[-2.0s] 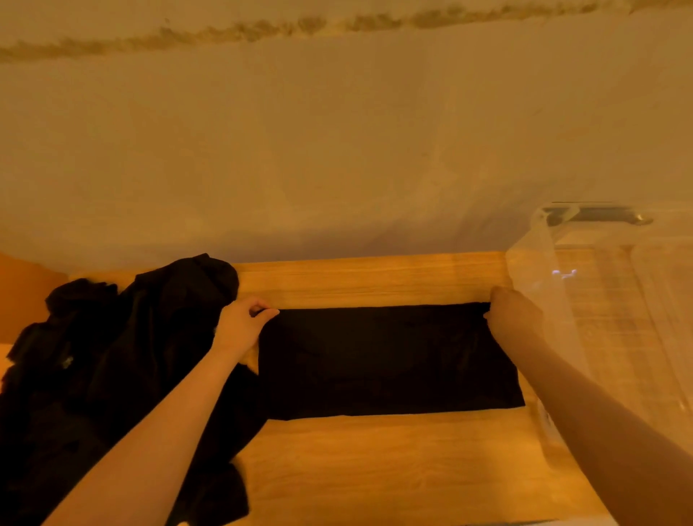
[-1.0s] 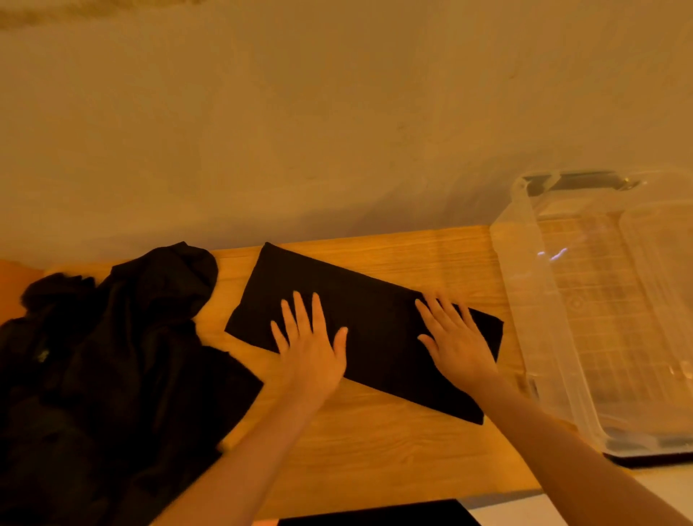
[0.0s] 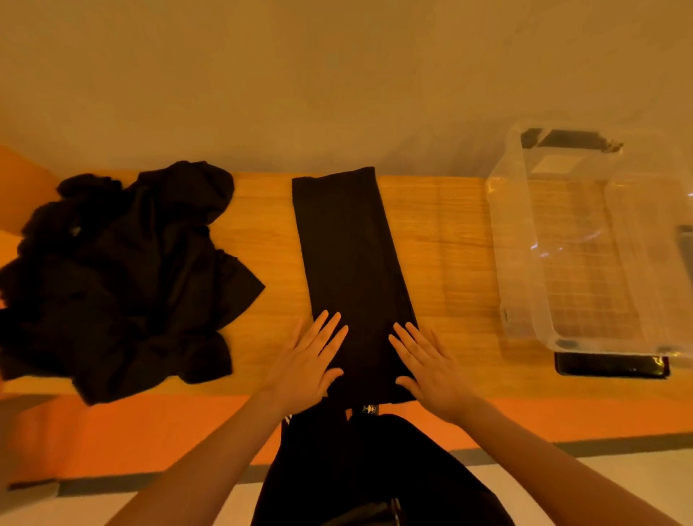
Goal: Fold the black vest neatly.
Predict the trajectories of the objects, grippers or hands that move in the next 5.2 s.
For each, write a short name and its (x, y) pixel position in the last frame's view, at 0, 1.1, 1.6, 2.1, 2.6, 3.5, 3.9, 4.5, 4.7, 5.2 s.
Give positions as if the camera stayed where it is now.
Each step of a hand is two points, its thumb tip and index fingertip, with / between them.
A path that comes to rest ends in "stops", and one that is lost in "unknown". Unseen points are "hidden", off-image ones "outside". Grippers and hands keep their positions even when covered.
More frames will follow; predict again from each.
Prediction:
black vest: (355, 287) (357, 288) (354, 277) (358, 274) (360, 281) (358, 301) (359, 301) (358, 294) stops
left hand: (341, 369)/(340, 329) (343, 379)/(355, 366) (375, 352)/(378, 339) (326, 325)/(335, 334) (324, 316)/(338, 320) (316, 244)/(323, 246) (311, 240)/(311, 249) (340, 280)/(325, 245) (346, 342)/(343, 303) (320, 352)/(325, 344)
right hand: (395, 367)/(395, 335) (413, 370)/(399, 359) (395, 319)/(393, 329) (416, 331)/(413, 333) (411, 320)/(402, 318) (381, 243)/(383, 248) (389, 239)/(395, 240) (370, 276)/(384, 242) (371, 320)/(374, 290) (404, 355)/(387, 333)

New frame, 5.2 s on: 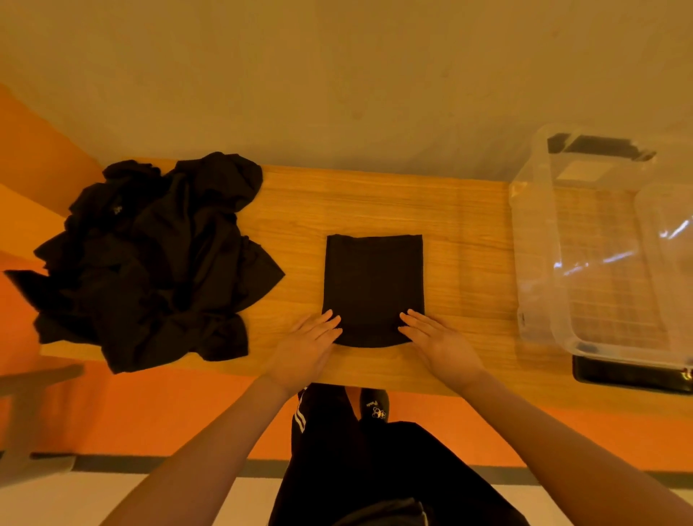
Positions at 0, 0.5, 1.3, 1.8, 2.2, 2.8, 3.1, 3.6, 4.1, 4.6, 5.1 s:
black vest: (375, 290) (383, 319) (358, 202) (346, 175) (364, 188) (370, 179) (374, 200) (364, 184) (402, 175) (481, 156) (513, 136)
left hand: (333, 344)/(339, 338) (338, 268)/(342, 274) (328, 267)/(326, 267) (337, 276)/(334, 261) (349, 256)/(331, 236) (341, 255)/(339, 251) (341, 255)/(339, 256) (353, 273)/(350, 253) (374, 254)/(377, 216) (421, 254)/(422, 219) (466, 223)/(465, 187)
right hand: (416, 355)/(400, 332) (417, 276)/(408, 277) (412, 248)/(412, 240) (402, 252)/(410, 234) (410, 269)/(432, 241) (414, 250)/(414, 245) (415, 255)/(415, 258) (387, 268)/(386, 251) (401, 274)/(426, 251) (435, 274)/(450, 272) (448, 250)/(471, 236)

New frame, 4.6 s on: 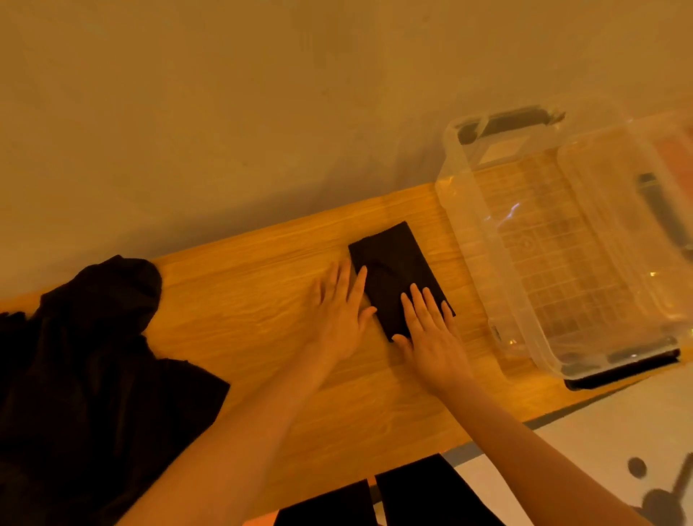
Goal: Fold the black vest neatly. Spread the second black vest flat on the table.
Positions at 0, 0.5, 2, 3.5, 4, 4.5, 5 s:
black vest: (398, 277) (429, 222) outside stops
left hand: (371, 300)/(359, 260) (406, 245)/(391, 206) (236, 407)/(205, 382) outside unknown
right hand: (394, 323)/(408, 303) (398, 295)/(416, 261) (256, 362)/(250, 312) outside unknown

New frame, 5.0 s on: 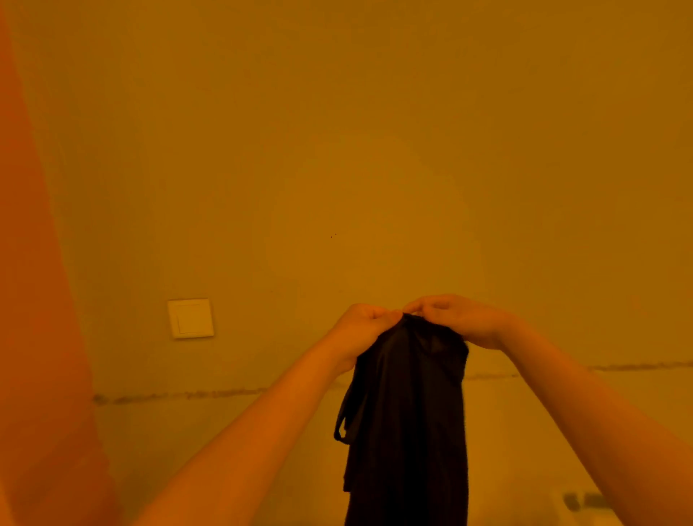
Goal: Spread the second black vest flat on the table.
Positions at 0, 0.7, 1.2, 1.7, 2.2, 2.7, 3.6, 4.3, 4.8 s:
black V-neck vest: (409, 423) (380, 427) (358, 441) (364, 442) (396, 415) (393, 439) (402, 429) (407, 432) (412, 437)
left hand: (401, 312)/(407, 326) (370, 332)/(372, 346) (377, 348)/(375, 354) (371, 339)/(375, 353) (379, 373)/(386, 368) (317, 369)/(319, 374) (297, 318)/(301, 320) (313, 342)/(318, 331) (329, 369)/(327, 369)
right hand: (405, 310)/(398, 319) (393, 353)/(377, 321) (358, 365)/(351, 344) (371, 342)/(366, 339) (394, 285)/(391, 286) (460, 280)/(459, 286) (483, 273)/(475, 272) (479, 275)/(467, 275) (487, 282)/(478, 282)

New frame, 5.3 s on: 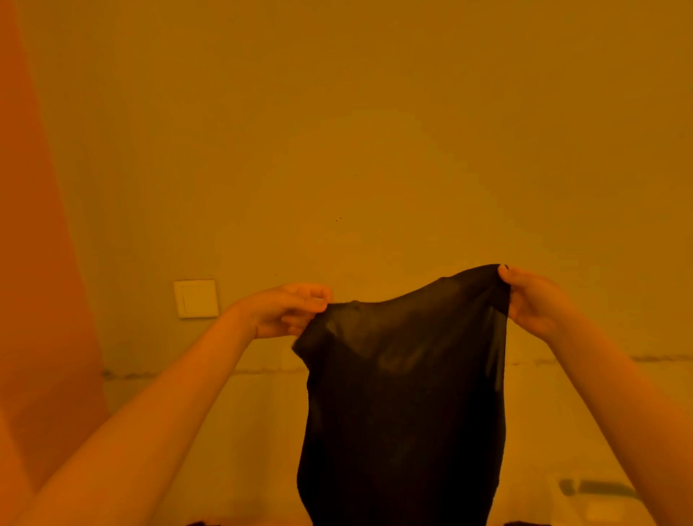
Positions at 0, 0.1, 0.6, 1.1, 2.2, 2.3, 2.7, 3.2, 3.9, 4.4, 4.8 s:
black V-neck vest: (405, 418) (408, 421) (402, 424) (394, 415) (378, 402) (383, 401) (388, 398) (396, 399) (410, 444) outside outside
left hand: (330, 312)/(331, 309) (341, 324)/(348, 321) (321, 327)/(321, 335) (312, 305)/(304, 307) (310, 235)/(315, 225) (311, 237)/(315, 227) (300, 259)/(308, 249) (312, 253)/(311, 258) (304, 305)/(305, 304) (259, 356)/(267, 343) (286, 351)/(285, 347)
right hand: (493, 271)/(480, 270) (491, 275)/(480, 274) (492, 280)/(485, 280) (488, 275)/(488, 273) (505, 335)/(470, 313) (504, 320)/(465, 300) (490, 296)/(485, 292) (494, 249)/(489, 264) (503, 277)/(493, 281) (651, 341)/(609, 333) (672, 342)/(640, 330)

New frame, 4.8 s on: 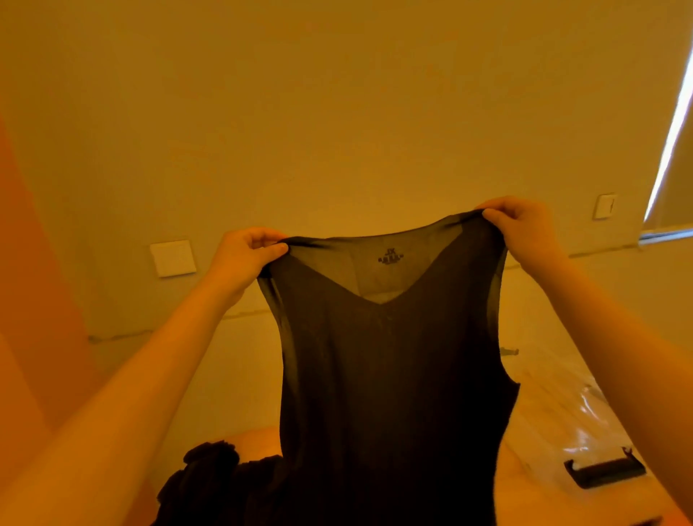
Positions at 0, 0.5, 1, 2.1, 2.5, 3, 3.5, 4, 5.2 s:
black V-neck vest: (390, 396) (379, 409) (384, 469) (399, 490) (405, 493) (415, 513) (419, 503) (421, 496) (422, 418)
left hand: (285, 246)/(287, 238) (303, 343)/(303, 339) (345, 455)/(332, 439) outside outside outside outside outside (326, 414)/(326, 409)
right hand: (486, 208)/(473, 205) (400, 309)/(397, 310) (400, 439)/(403, 418) outside outside outside outside outside (509, 373)/(497, 363)

